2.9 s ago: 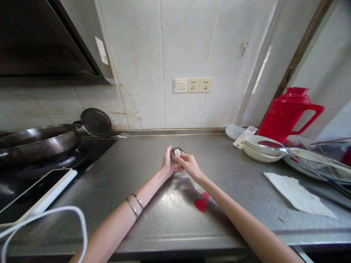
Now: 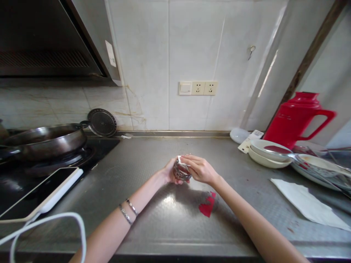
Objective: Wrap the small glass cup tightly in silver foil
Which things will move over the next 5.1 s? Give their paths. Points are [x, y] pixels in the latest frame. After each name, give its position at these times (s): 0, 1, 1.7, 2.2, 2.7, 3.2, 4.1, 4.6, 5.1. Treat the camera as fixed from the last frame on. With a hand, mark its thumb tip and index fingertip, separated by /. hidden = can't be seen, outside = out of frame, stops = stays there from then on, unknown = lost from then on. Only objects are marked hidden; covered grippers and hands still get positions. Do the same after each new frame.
small faceted glass cup: hidden [178, 161] [176, 160] [176, 159] [176, 158] [180, 156] [175, 160] stops
small folded white tissue: [180, 159] [183, 157] [183, 157] [179, 160] [177, 161] [184, 160] [179, 163] [173, 166] [174, 166]
right hand: [189, 166]/[179, 161] [191, 162]/[182, 158] [190, 164]/[181, 159] [185, 168]/[176, 161] [183, 167]/[176, 160] [181, 166]/[179, 155] [183, 169]/[176, 162] [177, 171]/[168, 164] [174, 172]/[169, 162]

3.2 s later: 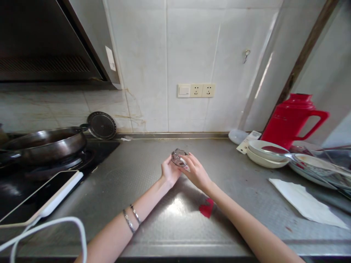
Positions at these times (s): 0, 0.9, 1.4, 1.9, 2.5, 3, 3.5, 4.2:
small faceted glass cup: [179, 158] [175, 162] [171, 161] [172, 162] [179, 165] stops
small folded white tissue: [183, 161] [179, 164] [173, 167] [174, 168] [186, 167] [180, 164] [176, 167] [194, 148]
left hand: [173, 155]/[179, 154] [171, 150]/[179, 153] [166, 154]/[171, 155] [167, 155]/[172, 157] [174, 154]/[183, 157] [172, 156]/[177, 157] [170, 157]/[175, 158] [172, 155]/[180, 156]
right hand: [180, 167]/[179, 156] [183, 170]/[175, 164] [177, 172]/[168, 165] [174, 174]/[169, 164] [184, 171]/[177, 163] [186, 168]/[177, 165] [182, 169]/[174, 167] [198, 152]/[193, 149]

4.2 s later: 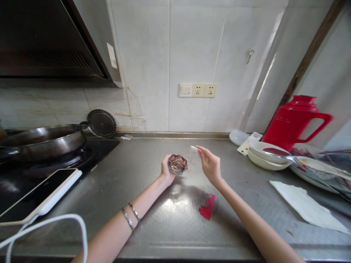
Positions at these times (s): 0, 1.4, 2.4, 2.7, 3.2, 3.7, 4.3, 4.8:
small faceted glass cup: [178, 164] [179, 177] [186, 163] [184, 162] [179, 161] [184, 166] stops
small folded white tissue: [195, 148] hidden hidden hidden [199, 163] [195, 154] [189, 159] [181, 163]
left hand: [173, 155]/[181, 156] [177, 153]/[195, 169] [195, 175]/[179, 150] [191, 173]/[178, 149] [185, 171]/[177, 150] [186, 179]/[184, 155] [187, 178]/[184, 154] [187, 175]/[184, 156]

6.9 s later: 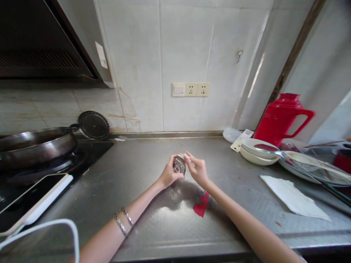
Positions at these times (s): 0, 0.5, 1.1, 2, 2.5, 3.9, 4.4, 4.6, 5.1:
small faceted glass cup: [179, 166] [179, 165] [179, 164] [177, 164] [178, 164] [177, 160] [177, 160] [177, 160] [175, 159]
small folded white tissue: [183, 157] [182, 160] [183, 159] [176, 164] [178, 161] [181, 161] [183, 156] [182, 155] [182, 152]
left hand: [183, 177]/[181, 159] [185, 176]/[181, 159] [186, 175]/[180, 157] [186, 173]/[180, 157] [187, 173]/[180, 158] [184, 169]/[181, 158] [184, 169]/[181, 158] [183, 168]/[181, 159] [180, 160]/[180, 155]
right hand: [185, 160]/[179, 160] [184, 163]/[177, 159] [185, 162]/[178, 159] [180, 169]/[173, 164] [182, 167]/[174, 163] [185, 165]/[177, 159] [186, 161]/[179, 156] [185, 159]/[179, 154] [176, 171]/[178, 149]

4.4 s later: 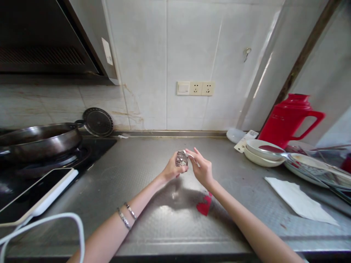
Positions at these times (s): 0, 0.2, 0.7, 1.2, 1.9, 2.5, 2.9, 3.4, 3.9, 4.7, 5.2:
small faceted glass cup: [182, 159] [181, 158] [179, 157] [179, 159] [179, 161] [180, 166] [182, 166] [182, 165] stops
small folded white tissue: [188, 155] [186, 154] [186, 150] [186, 151] [186, 152] [180, 160] [184, 158] [185, 158] [187, 156] [182, 162] [184, 160]
left hand: [188, 167]/[185, 157] [187, 167]/[185, 157] [185, 159]/[184, 153] [186, 177]/[179, 147] [189, 172]/[178, 153] [190, 175]/[182, 158] [189, 177]/[181, 157] [189, 176]/[181, 157] [189, 177]/[182, 156] [189, 174]/[181, 157] [189, 174]/[180, 157]
right hand: [190, 160]/[184, 154] [190, 158]/[184, 152] [181, 169]/[182, 148] [179, 170]/[181, 151] [186, 154]/[183, 157] [186, 165]/[176, 158] [187, 161]/[179, 155] [188, 161]/[180, 155] [188, 158]/[181, 155] [187, 167]/[179, 160] [187, 164]/[180, 157]

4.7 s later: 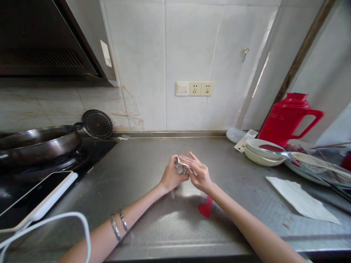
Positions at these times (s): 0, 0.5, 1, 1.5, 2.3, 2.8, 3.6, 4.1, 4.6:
small folded white tissue: [182, 163] [185, 161] [180, 163] [178, 168] [180, 163] [180, 166] [187, 160] [185, 160] [177, 168]
right hand: [187, 168]/[179, 161] [188, 165]/[180, 158] [184, 168]/[176, 161] [185, 173]/[173, 168] [187, 167]/[176, 162] [186, 170]/[177, 164] [190, 164]/[183, 157] [191, 164]/[181, 158] [187, 172]/[175, 168]

